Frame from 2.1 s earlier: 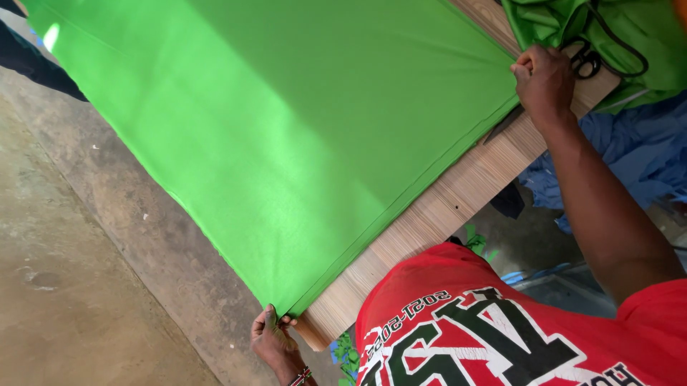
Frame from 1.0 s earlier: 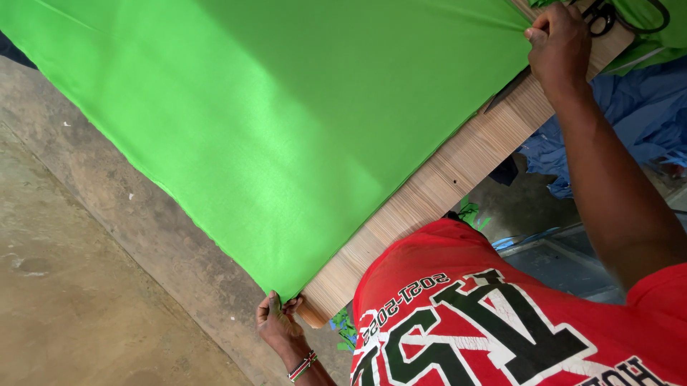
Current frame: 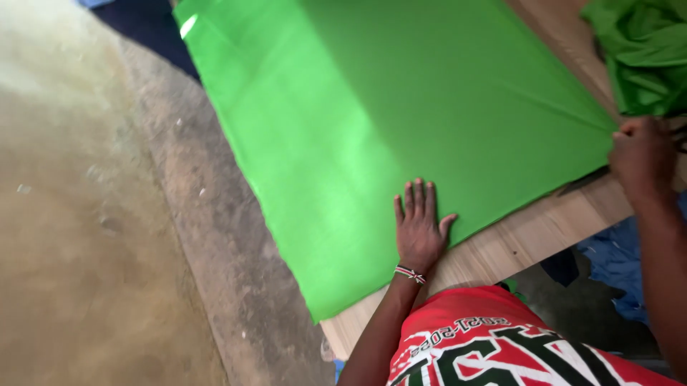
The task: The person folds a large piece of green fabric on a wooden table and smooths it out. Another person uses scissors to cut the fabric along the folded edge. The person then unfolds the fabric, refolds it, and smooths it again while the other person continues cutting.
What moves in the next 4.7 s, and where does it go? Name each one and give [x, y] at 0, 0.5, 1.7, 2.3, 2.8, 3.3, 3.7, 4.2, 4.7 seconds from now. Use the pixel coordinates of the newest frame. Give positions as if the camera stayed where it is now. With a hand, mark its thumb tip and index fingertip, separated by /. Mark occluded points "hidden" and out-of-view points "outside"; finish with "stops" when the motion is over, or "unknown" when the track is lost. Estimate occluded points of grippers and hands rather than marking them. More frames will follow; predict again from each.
flat green fabric sheet: [376, 113] [381, 98] stops
left hand: [454, 216]/[426, 185] [460, 214]/[434, 184] [462, 217]/[436, 186] stops
right hand: [623, 143]/[623, 136] [526, 110]/[540, 86] [503, 98]/[514, 75] [490, 73]/[504, 48] [496, 74]/[509, 49] stops

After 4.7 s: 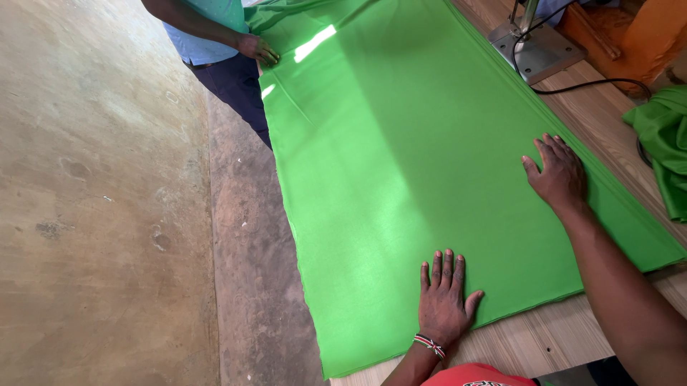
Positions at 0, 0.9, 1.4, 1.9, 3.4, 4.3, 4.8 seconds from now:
left hand: [482, 291]/[460, 256] [483, 292]/[461, 256] [445, 273]/[428, 250] [333, 321]/[317, 311] [314, 260]/[308, 254] [323, 271]/[307, 265] [317, 355]/[322, 347]
right hand: [525, 160]/[537, 140] [553, 177]/[564, 158] [576, 220]/[588, 198] [577, 222]/[591, 202] [355, 319]/[347, 297] [354, 309]/[350, 290] [356, 342]/[345, 312]

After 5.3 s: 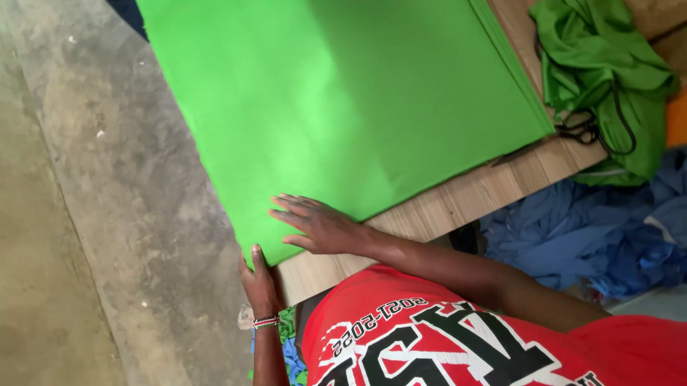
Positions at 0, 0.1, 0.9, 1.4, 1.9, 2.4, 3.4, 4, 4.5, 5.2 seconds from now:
left hand: [253, 240]/[243, 242] [254, 239]/[243, 241] [255, 251]/[250, 249] [253, 255]/[252, 255] [250, 254]/[247, 252] [252, 255]/[250, 253] [261, 273]/[252, 264] [262, 268]/[255, 265] [268, 270]/[265, 271] [266, 273]/[263, 270]
right hand: [283, 240]/[269, 211] [279, 231]/[264, 200] [501, 90]/[517, 71] [502, 90]/[514, 72] [500, 90]/[513, 71] [503, 91]/[515, 73] [496, 98]/[505, 77] [496, 94]/[502, 76] [500, 94]/[505, 78] [504, 94]/[509, 76]

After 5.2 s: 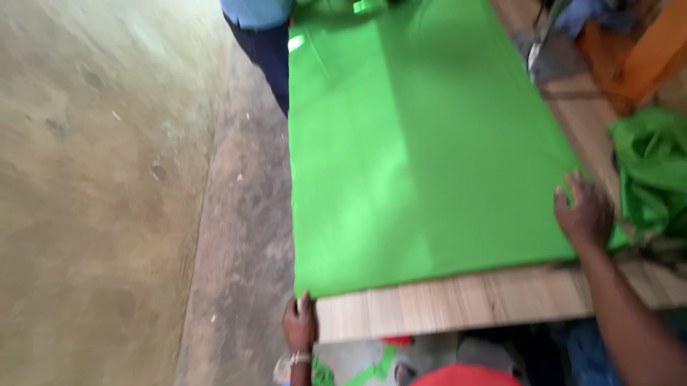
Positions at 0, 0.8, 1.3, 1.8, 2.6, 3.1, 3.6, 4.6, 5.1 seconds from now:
left hand: [304, 294]/[304, 294] [318, 269]/[303, 263] [347, 247]/[321, 236] [318, 277]/[302, 277] [311, 281]/[301, 282] [311, 283]/[302, 283] [315, 295]/[302, 291] [286, 323]/[285, 323] [244, 315]/[240, 317]
right hand: [561, 194]/[569, 178] [511, 188]/[512, 170] [551, 192]/[559, 175] [524, 254]/[532, 234] [502, 293]/[504, 275] [479, 195]/[496, 174] unknown

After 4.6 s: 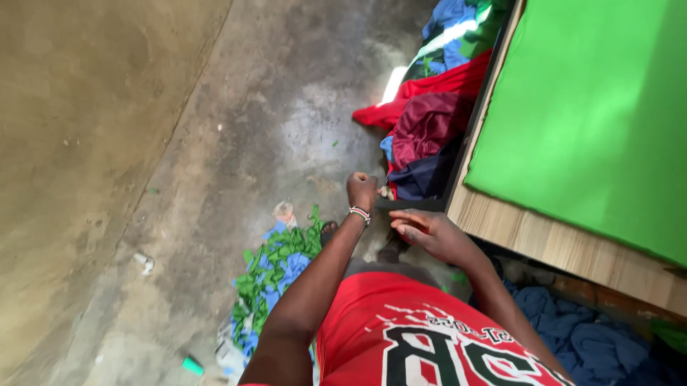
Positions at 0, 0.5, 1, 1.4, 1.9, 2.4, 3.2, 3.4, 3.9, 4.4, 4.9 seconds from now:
long length of green fabric: hidden outside outside outside [430, 41] [422, 29] [490, 62] [472, 77] [451, 142] [461, 145] [472, 129]
left hand: [372, 185]/[371, 185] [370, 161]/[365, 161] [369, 143]/[367, 139] [348, 9]/[351, 12] [447, 110]/[444, 99] [419, 167]/[419, 172] [403, 213]/[403, 204] [432, 214]/[431, 206] [402, 195]/[381, 178] [376, 192]/[369, 170] [391, 190]/[385, 181]
right hand: [399, 233]/[390, 221] [408, 199]/[404, 177] outside [630, 52]/[606, 38] [454, 61]/[422, 71] [404, 183]/[408, 160] [454, 197]/[443, 190] [474, 198]/[470, 191] [472, 215]/[466, 204] [476, 228]/[471, 229] [463, 179]/[451, 170]

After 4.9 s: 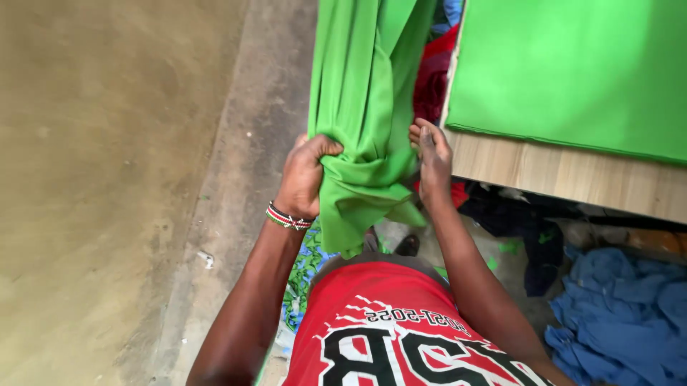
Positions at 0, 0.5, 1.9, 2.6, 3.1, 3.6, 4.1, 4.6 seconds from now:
long length of green fabric: [365, 75] [346, 24] outside outside outside outside outside outside
left hand: [336, 150]/[334, 144] [276, 120]/[278, 118] [345, 114]/[353, 103] [395, 148]/[394, 139] [368, 132]/[361, 130] [418, 146]/[416, 146] [412, 151]/[418, 151] [393, 143]/[395, 146]
right hand: [418, 131]/[415, 126] [421, 118]/[422, 110] [403, 179]/[396, 175] [423, 186]/[421, 188] [433, 166]/[434, 166] [425, 160]/[424, 154] [420, 165]/[419, 159] [395, 162]/[396, 159]

